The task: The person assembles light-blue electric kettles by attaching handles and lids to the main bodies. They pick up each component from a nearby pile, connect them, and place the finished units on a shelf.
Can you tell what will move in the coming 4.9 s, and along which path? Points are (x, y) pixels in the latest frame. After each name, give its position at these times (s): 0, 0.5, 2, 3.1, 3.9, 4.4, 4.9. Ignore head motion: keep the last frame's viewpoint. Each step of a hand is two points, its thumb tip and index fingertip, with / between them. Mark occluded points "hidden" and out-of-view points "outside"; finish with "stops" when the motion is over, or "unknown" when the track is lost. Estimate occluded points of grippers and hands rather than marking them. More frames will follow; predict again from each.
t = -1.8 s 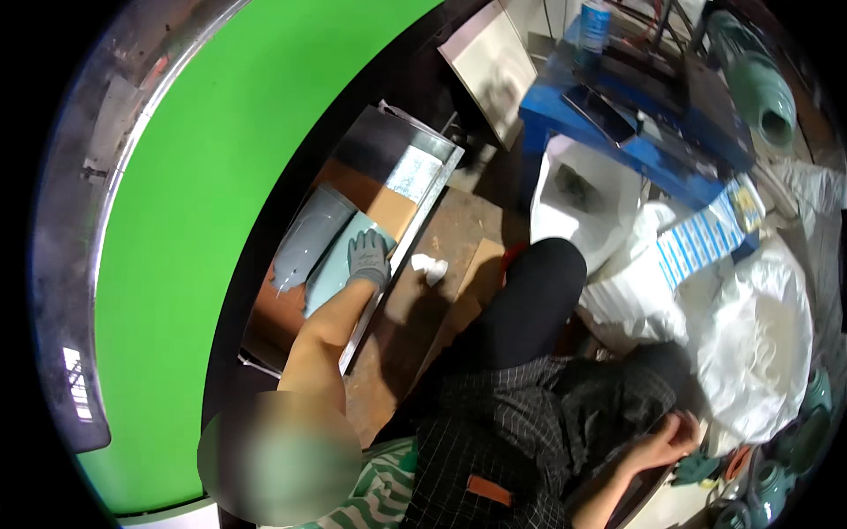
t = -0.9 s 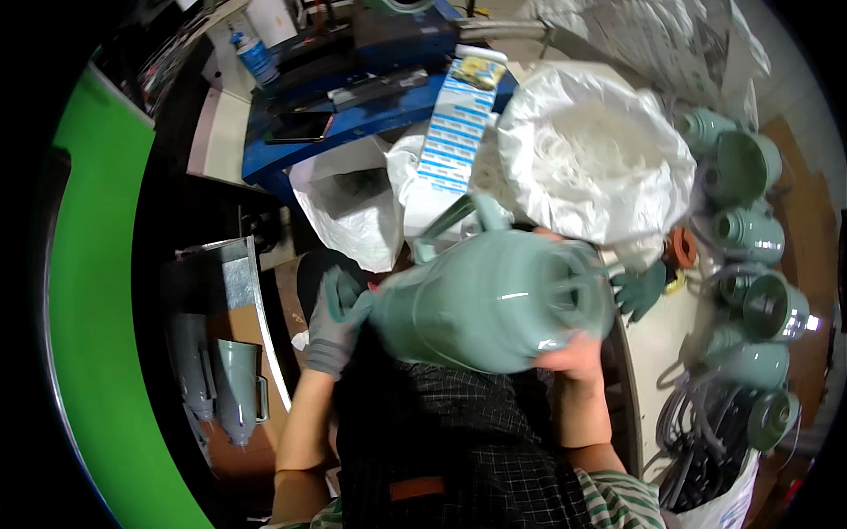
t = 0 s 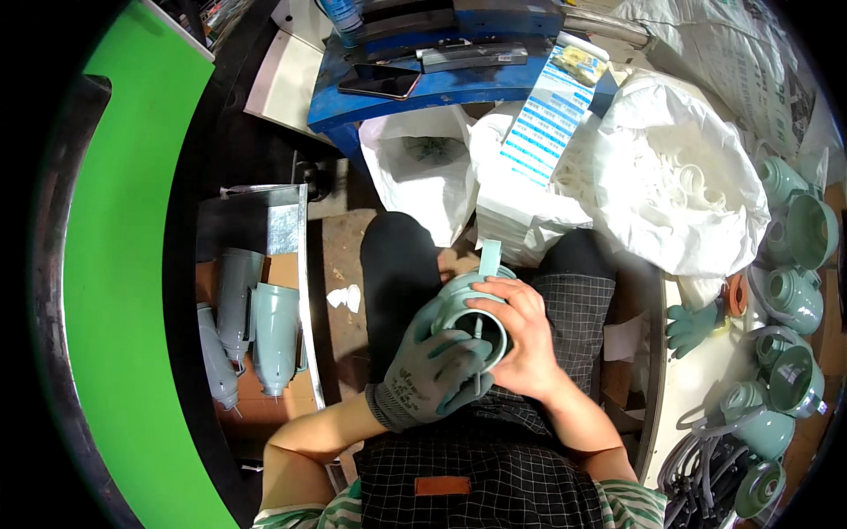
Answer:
light green kettle body: (474, 317) (421, 177) (498, 326) (516, 310) (490, 291) (538, 289) (510, 331)
left hand: (479, 383)/(478, 362) (407, 266)/(390, 215) (501, 380)/(515, 329) (523, 354)/(547, 294) (472, 339)/(463, 288) (471, 295)/(502, 256) (471, 320)/(487, 297)
right hand: (463, 353)/(468, 306) (395, 227)/(381, 189) (743, 267)/(742, 264) (549, 361)/(580, 346) (480, 337)/(485, 324) (453, 316)/(468, 302) (595, 404)/(609, 387)

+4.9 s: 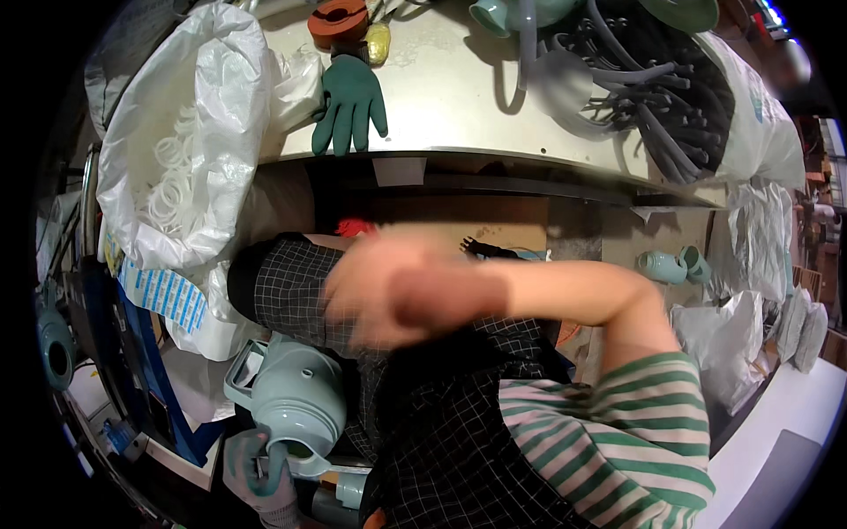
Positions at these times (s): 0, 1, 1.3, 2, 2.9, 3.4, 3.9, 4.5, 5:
light green kettle body: (298, 397) (315, 389) (316, 388) (314, 387) (287, 382) (308, 386) (307, 376) (301, 377) (273, 382)
black bag: hidden (534, 296) (572, 310) (558, 322) hidden hidden hidden hidden hidden
left hand: (276, 447)/(254, 437) (302, 453)/(283, 449) (303, 450)/(283, 448) (306, 450)/(287, 441) (402, 378)/(373, 354) (140, 258)/(131, 260) (149, 260)/(137, 255) (146, 267)/(139, 260) (228, 454)/(225, 452)
right hand: (375, 325)/(353, 306) (542, 301)/(537, 298) (568, 269)/(562, 259) (554, 296)/(564, 291) (394, 341)/(402, 314) (435, 356)/(349, 277) (435, 352)/(354, 277) (426, 351)/(350, 276) (397, 369)/(336, 290)

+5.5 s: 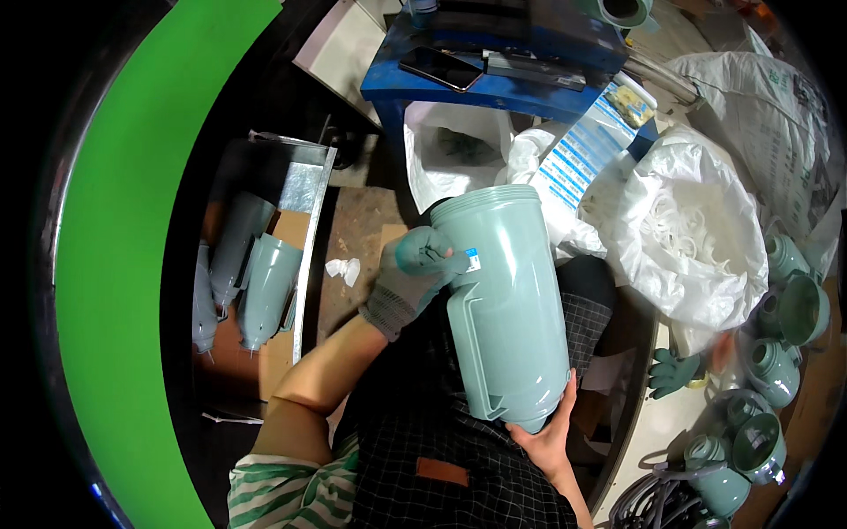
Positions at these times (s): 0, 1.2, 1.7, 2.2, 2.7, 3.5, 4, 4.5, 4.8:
light green kettle body: (506, 307) (666, 42) (634, 11) outside stops
light green kettle body: (622, 12) (492, 312) (516, 341) (602, 388) (600, 407) (538, 359) (532, 355) (497, 361) (503, 363)
gray curved handle: hidden hidden hidden hidden (696, 506) (544, 180) (671, 393) (584, 186) (565, 211)
left hand: (458, 264)/(448, 249) (448, 344)/(449, 337) (408, 379)/(418, 363) (469, 373)/(468, 361) (467, 390)/(488, 385) (507, 225)/(505, 246) (550, 388)/(585, 361) (467, 231)/(482, 216) (493, 407)/(513, 347)
right hand: (508, 425)/(572, 368) (689, 135)/(722, 119) (653, 25)/(633, 35) (669, 473)/(679, 478) (713, 511)/(710, 521) (508, 417)/(570, 372) (546, 457)/(602, 396) (631, 304)/(628, 241) (586, 305)/(596, 269)

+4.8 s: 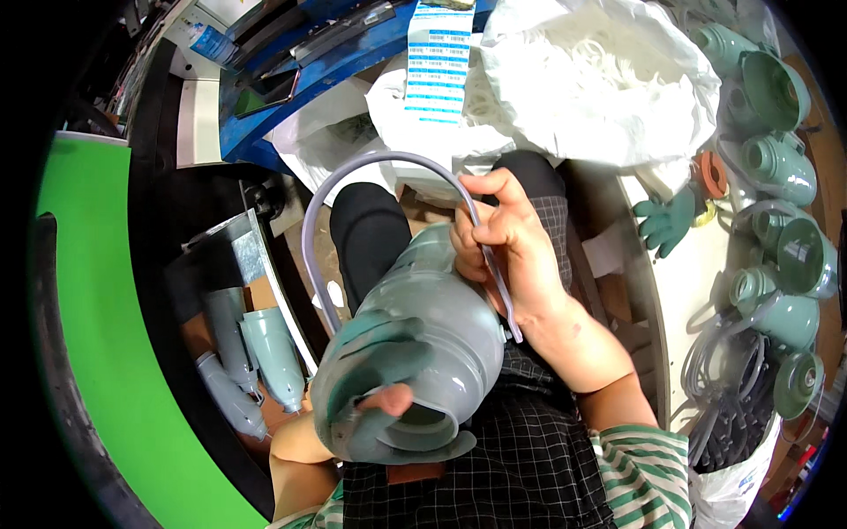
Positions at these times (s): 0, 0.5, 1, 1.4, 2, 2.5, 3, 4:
light green kettle body: (423, 337) (408, 340) (448, 311) (440, 328) (446, 178) (804, 194) stops
light green kettle body: (274, 357) (274, 357) (274, 357) (274, 357) (274, 357) (274, 357) (265, 375) (401, 339)
gray curved handle: (390, 156) (225, 181) outside (447, 14) (210, 27) hidden hidden hidden
left hand: (407, 396)/(410, 324) (399, 356)/(363, 277) (506, 389)/(449, 267) (415, 362)/(380, 243) (316, 188)/(295, 155) (314, 294)/(295, 289) (292, 359)/(285, 353) (445, 339)/(456, 286)
right hand: (478, 231)/(470, 186) (487, 205)/(539, 143) (598, 149)/(553, 100) (512, 162)/(498, 117) (654, 234)/(622, 193) (772, 174)/(767, 176) (687, 125)/(681, 113) (430, 356)/(466, 296)

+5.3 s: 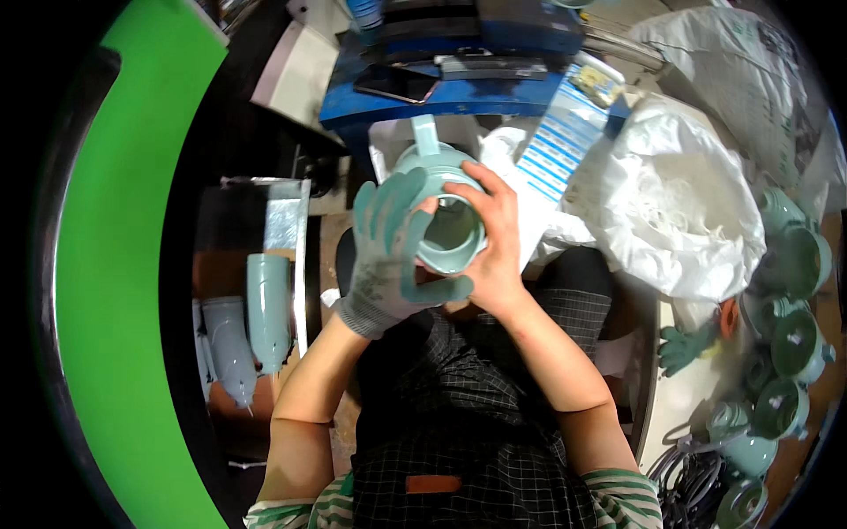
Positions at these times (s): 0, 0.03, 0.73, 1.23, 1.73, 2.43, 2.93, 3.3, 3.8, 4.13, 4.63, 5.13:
light green kettle body: (441, 212) (451, 205) (560, 341) (542, 299) (534, 297) (611, 332) (548, 365) (550, 358) (569, 327) (513, 290) (498, 297) (513, 303)
blue and white sticker: hidden hidden hidden hidden hidden hidden hidden hidden (553, 104) (469, 230) (454, 259) (480, 245)
left hand: (466, 286)/(432, 202) (467, 292)/(437, 205) (520, 395)/(537, 349) (502, 352)/(506, 318) (499, 341)/(500, 291) (559, 348)/(576, 305) (554, 132)/(532, 115) (546, 112)/(544, 98) (543, 108)/(542, 98) (447, 235)/(450, 232) (437, 258)/(435, 261) (447, 218)/(436, 184)
right hand: (420, 255)/(450, 190) (423, 257)/(453, 194) (667, 193)/(665, 186) (519, 352)/(531, 318) (510, 352)/(522, 339) (592, 391)/(635, 365) (610, 440)/(624, 378) (602, 440)/(612, 365) (631, 435)/(639, 365) (535, 412)/(584, 350) (524, 412)/(576, 357) (540, 414)/(592, 347)

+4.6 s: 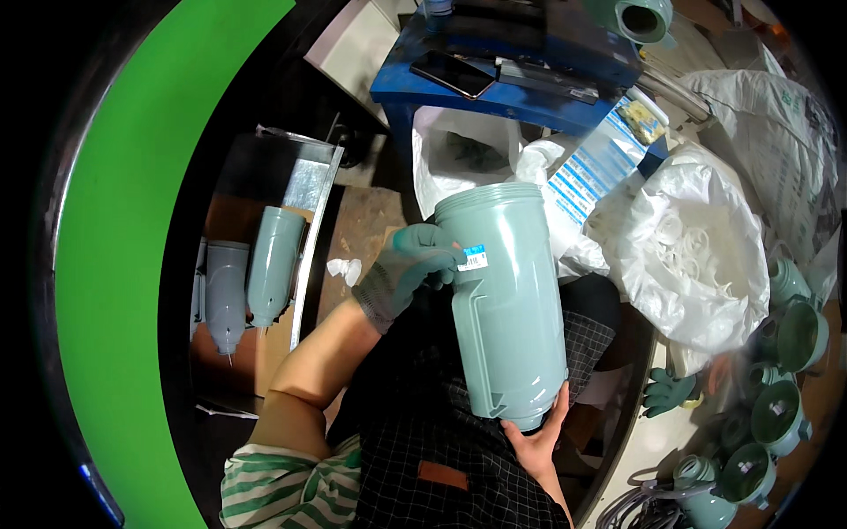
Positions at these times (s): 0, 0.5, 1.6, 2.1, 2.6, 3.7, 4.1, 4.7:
light green kettle body: (635, 17) (635, 17) (481, 357) (519, 370) (535, 375) (530, 384) (518, 406) (513, 385)
light green kettle body: (506, 304) (520, 313) outside (831, 172) (831, 172) hidden hidden hidden
gray curved handle: hidden hidden hidden hidden (648, 507) (558, 210) (681, 328) (589, 217)
blue and white sticker: (472, 258) (499, 251) hidden hidden hidden hidden hidden hidden
left hand: (457, 253)/(454, 256) (475, 216)/(472, 182) (434, 382)/(430, 382) (442, 375)/(448, 370) (459, 397)/(472, 386) (507, 239)/(512, 264) (540, 345)/(559, 318) (465, 256)/(485, 263)
right hand: (502, 423)/(565, 381) (518, 428)/(583, 375) (652, 13)/(625, 13) (669, 354)/(697, 356) (645, 521)/(643, 521) (521, 443)/(583, 403) (522, 484)/(578, 438) (621, 375)/(659, 319)

